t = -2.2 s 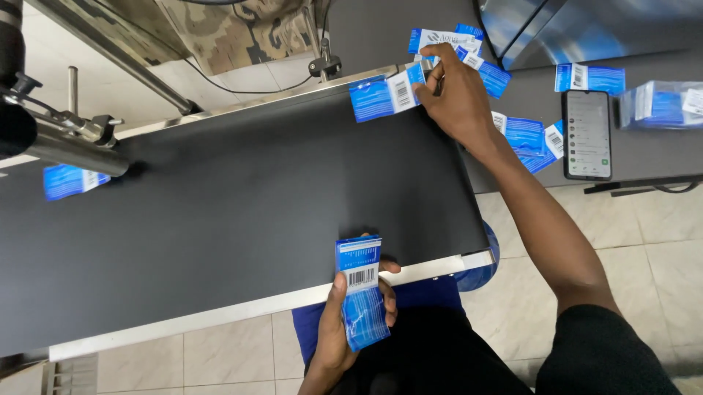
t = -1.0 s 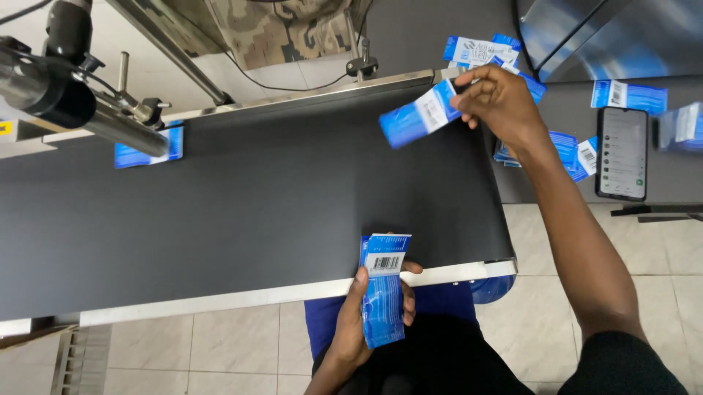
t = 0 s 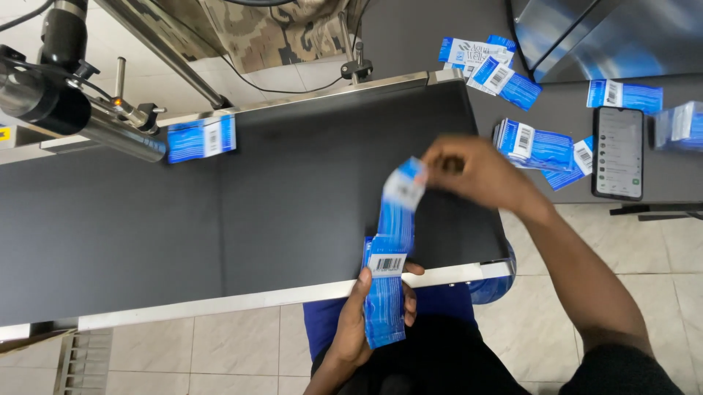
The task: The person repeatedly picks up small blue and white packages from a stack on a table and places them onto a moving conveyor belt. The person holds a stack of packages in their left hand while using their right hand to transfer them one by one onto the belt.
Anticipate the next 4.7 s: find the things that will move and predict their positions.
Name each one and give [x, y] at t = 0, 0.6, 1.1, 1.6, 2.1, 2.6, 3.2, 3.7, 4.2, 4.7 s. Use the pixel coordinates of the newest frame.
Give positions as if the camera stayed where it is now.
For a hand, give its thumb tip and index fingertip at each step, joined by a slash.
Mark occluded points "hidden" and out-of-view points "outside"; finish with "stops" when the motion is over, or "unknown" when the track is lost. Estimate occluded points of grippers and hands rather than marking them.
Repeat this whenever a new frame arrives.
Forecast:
blue and white packet: [400, 205] [350, 113] [350, 113] [350, 113] [350, 113] hidden hidden hidden hidden hidden
blue and white packet: hidden hidden [390, 262] [416, 106] [312, 119] [312, 119] [312, 119] hidden hidden hidden
blue and white packet: hidden hidden hidden hidden hidden [400, 218] [396, 269] [415, 119] [328, 118] [328, 118]
left hand: [367, 268]/[419, 272] [359, 271]/[412, 271] [365, 272]/[419, 274] [360, 274]/[413, 272] [362, 268]/[415, 270] [364, 266]/[417, 269] [367, 271]/[412, 255] [363, 270]/[411, 269] [355, 266]/[407, 267] [361, 272]/[412, 271]
right hand: [418, 183]/[420, 177] [416, 152]/[418, 136] [401, 234]/[399, 228] [438, 102]/[448, 75] [389, 244]/[388, 224] [414, 190]/[410, 179] [401, 240]/[393, 231] [436, 110]/[442, 88] [401, 199]/[397, 181] [408, 173]/[406, 162]

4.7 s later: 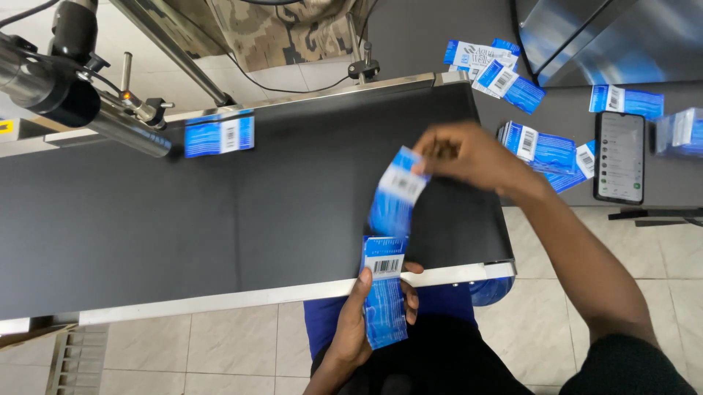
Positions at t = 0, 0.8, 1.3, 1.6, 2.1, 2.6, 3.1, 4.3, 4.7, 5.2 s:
blue and white packet: [398, 192] [316, 115] [316, 115] [316, 115] [316, 115] hidden hidden hidden hidden hidden
blue and white packet: hidden hidden [393, 252] [408, 116] [329, 113] [329, 113] [329, 113] hidden hidden hidden
blue and white packet: hidden hidden hidden hidden hidden [407, 238] [404, 107] [99, 153] [99, 153] hidden
blue and white packet: hidden hidden hidden hidden hidden hidden hidden [420, 103] [345, 113] [345, 113]
right hand: [415, 171]/[413, 161] [397, 230]/[394, 210] [409, 214]/[396, 203] [432, 111]/[438, 82] [400, 222]/[399, 207] [416, 205]/[412, 189] [434, 100]/[447, 74] [439, 102]/[451, 69] [401, 220]/[399, 202] [415, 208]/[410, 207]

